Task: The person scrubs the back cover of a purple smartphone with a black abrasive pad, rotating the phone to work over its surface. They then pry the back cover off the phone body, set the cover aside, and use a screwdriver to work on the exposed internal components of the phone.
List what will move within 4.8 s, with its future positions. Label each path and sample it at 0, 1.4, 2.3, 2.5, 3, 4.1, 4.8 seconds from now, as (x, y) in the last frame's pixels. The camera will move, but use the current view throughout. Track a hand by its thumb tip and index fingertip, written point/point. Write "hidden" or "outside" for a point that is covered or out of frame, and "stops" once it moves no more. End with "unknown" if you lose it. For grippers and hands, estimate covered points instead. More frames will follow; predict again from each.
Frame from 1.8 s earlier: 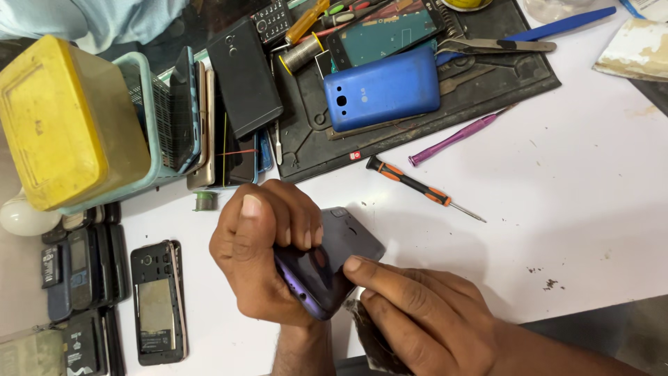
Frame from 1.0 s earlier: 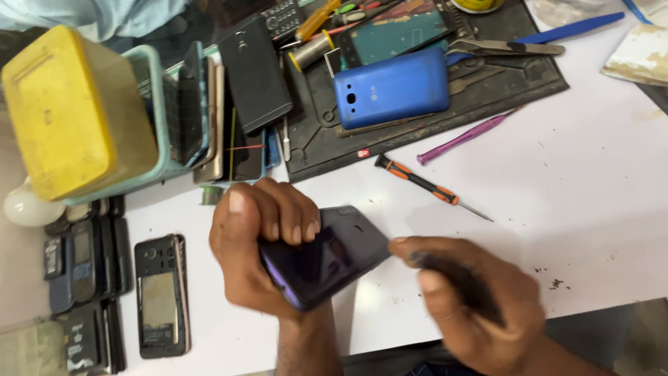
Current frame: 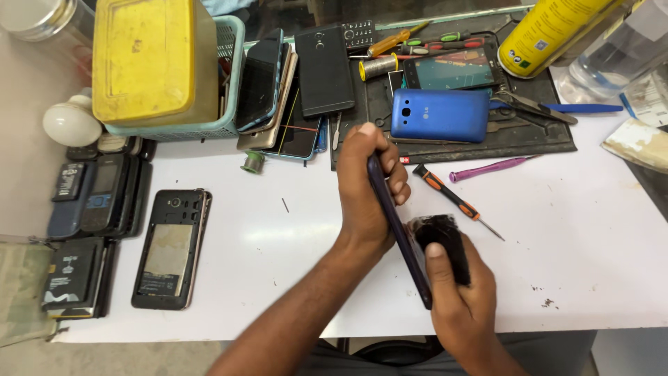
purple smartphone: (400, 232) (381, 215) (391, 222) (395, 226) (396, 231) (373, 231) (379, 218)
black abrasive pad: (443, 247) (437, 250) (430, 269) (432, 274) (431, 282) (480, 208) (469, 143)
left hand: (368, 126)/(380, 148) (379, 150)/(368, 164) (386, 166)/(370, 174) (389, 171)/(372, 173) (392, 176)/(374, 178) (361, 131)/(374, 153) (362, 114)/(395, 141)
right hand: (435, 241)/(419, 228) (412, 233)/(439, 217) (401, 251)/(418, 235) (401, 254)/(420, 242) (400, 257)/(424, 265) (454, 202)/(450, 187) (447, 148)/(447, 158)

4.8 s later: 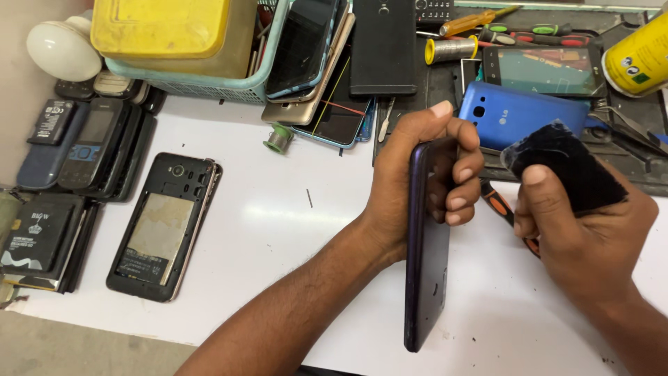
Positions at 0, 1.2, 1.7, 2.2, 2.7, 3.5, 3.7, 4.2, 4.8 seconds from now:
purple smartphone: (429, 245) (437, 277) (431, 249) (414, 248) (421, 261) (415, 262) (412, 263) (415, 258) (425, 263)
black abrasive pad: (566, 169) (623, 193) (536, 312) (547, 329) (557, 375) outside outside outside outside
left hand: (437, 105)/(470, 148) (425, 191)/(400, 179) (385, 265)/(377, 225) (434, 330)/(429, 251) (445, 316)/(444, 265) (456, 325)/(436, 260) (463, 329)/(436, 259) (460, 318)/(434, 256) (474, 326)/(441, 258)
right hand: (532, 170)/(525, 183) (609, 204)/(597, 178) (530, 325)/(526, 294) (520, 341)/(511, 339) outside/(505, 347) outside/(511, 373) outside/(523, 371) (505, 375)/(509, 355) (501, 375)/(511, 360)

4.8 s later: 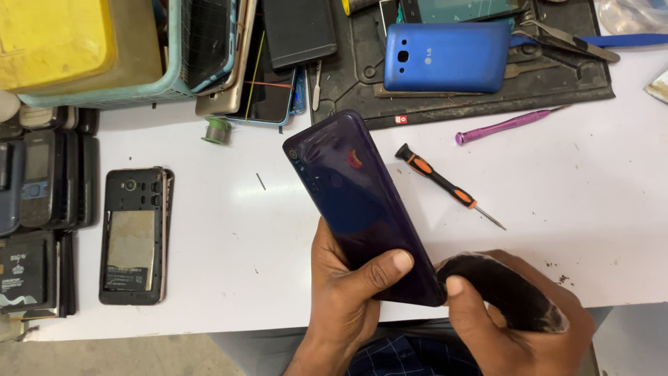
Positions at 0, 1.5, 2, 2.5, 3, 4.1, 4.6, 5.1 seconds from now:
purple smartphone: (363, 209) (372, 201) (376, 204) (381, 205) (375, 198) (382, 209) (386, 208) (386, 213)
black abrasive pad: (501, 292) (485, 275) (491, 268) (499, 273) (492, 265) (509, 287) (494, 284) (487, 306)
left hand: (407, 253)/(381, 201) (411, 243)/(382, 195) (411, 244)/(389, 198) (416, 244)/(392, 200) (413, 240)/(386, 197) (416, 248)/(395, 206) (418, 250)/(395, 205) (416, 239)/(396, 207)
right hand: (455, 288)/(465, 274) (452, 265)/(449, 259) (455, 274)/(455, 263) (463, 273)/(461, 265) (461, 265)/(460, 247) (473, 285)/(478, 268) (475, 290)/(460, 280) (460, 292)/(460, 288)

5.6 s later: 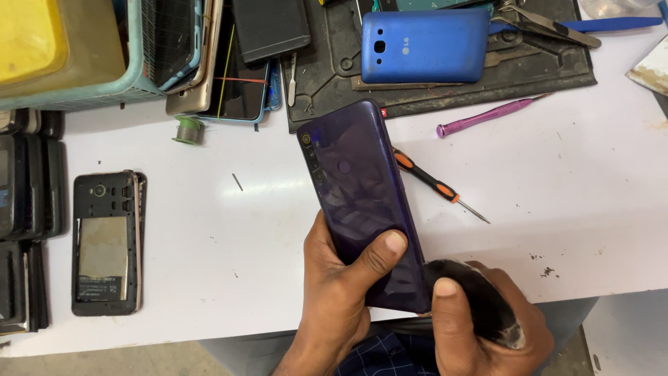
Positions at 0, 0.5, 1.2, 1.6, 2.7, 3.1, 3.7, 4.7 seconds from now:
purple smartphone: (363, 207) (366, 208) (370, 209) (374, 208) (381, 214) (368, 211) (372, 215) (389, 216)
black abrasive pad: (474, 299) (474, 291) (462, 276) (468, 275) (478, 271) (489, 304) (467, 299) (477, 266)
left hand: (397, 233)/(377, 198) (400, 235)/(379, 202) (404, 234)/(385, 201) (409, 237)/(388, 204) (410, 238)/(395, 209) (394, 234)/(383, 211) (398, 240)/(385, 209) (444, 277)/(366, 183)
right hand: (447, 283)/(447, 278) (449, 273)/(442, 272) (455, 267)/(449, 268) (460, 267)/(456, 263) (477, 255)/(460, 261) (471, 288)/(459, 286) (455, 282)/(438, 283) (471, 263)/(462, 266)

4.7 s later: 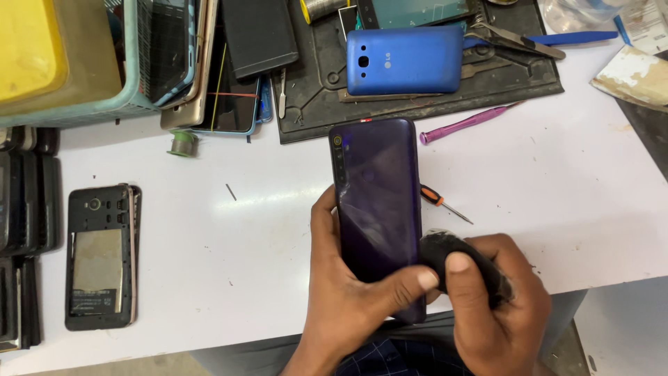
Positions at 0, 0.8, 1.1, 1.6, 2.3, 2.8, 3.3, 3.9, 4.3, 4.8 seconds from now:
purple smartphone: (378, 217) (374, 215) (375, 212) (379, 210) (379, 210) (378, 212) (396, 220) (382, 216) stops
black abrasive pad: (464, 263) (451, 266) (453, 256) (462, 253) (450, 251) (448, 255) (462, 223) (482, 272) (466, 277) (475, 281)
left hand: (432, 273)/(356, 187) (419, 294)/(346, 185) (421, 290)/(345, 183) (419, 285)/(351, 178) (422, 286)/(356, 179) (426, 284)/(347, 179) (429, 297)/(359, 180) (426, 295)/(367, 190) (432, 299)/(361, 187) (426, 297)/(364, 192)
right hand: (458, 260)/(450, 264) (441, 254)/(428, 266) (448, 242)/(430, 261) (436, 261)/(427, 272) (441, 241)/(424, 260) (443, 244)/(422, 273) (436, 213)/(417, 235) (461, 266)/(440, 266) (451, 273)/(431, 277) (455, 274)/(436, 275)

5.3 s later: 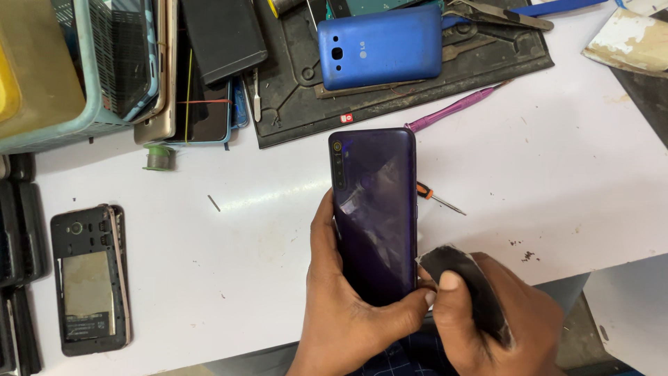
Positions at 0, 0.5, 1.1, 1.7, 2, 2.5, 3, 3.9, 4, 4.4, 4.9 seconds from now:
purple smartphone: (375, 217) (375, 219) (378, 214) (376, 213) (380, 215) (376, 209) (358, 250) (274, 218) (276, 219) (272, 213) (271, 227)
black abrasive pad: (470, 288) (475, 276) (456, 255) (457, 252) (460, 247) (457, 227) (456, 239) (377, 248) (375, 259) (327, 265) (329, 279)
left hand: (425, 294)/(344, 187) (429, 295)/(345, 186) (426, 294)/(350, 180) (429, 292)/(351, 189) (432, 291)/(356, 188) (424, 291)/(361, 191) outside/(310, 230) (251, 200)/(211, 155) (258, 197)/(216, 155) (265, 198)/(218, 157) (290, 217)/(228, 170)
right hand: (442, 272)/(439, 269) (451, 268)/(434, 273) (445, 246)/(422, 254) (445, 244)/(433, 268) (449, 241)/(438, 274) (446, 220)/(428, 236) (442, 235)/(410, 224) (357, 256)/(365, 244) (341, 254)/(347, 240) (326, 264)/(331, 233) (319, 259)/(331, 236)

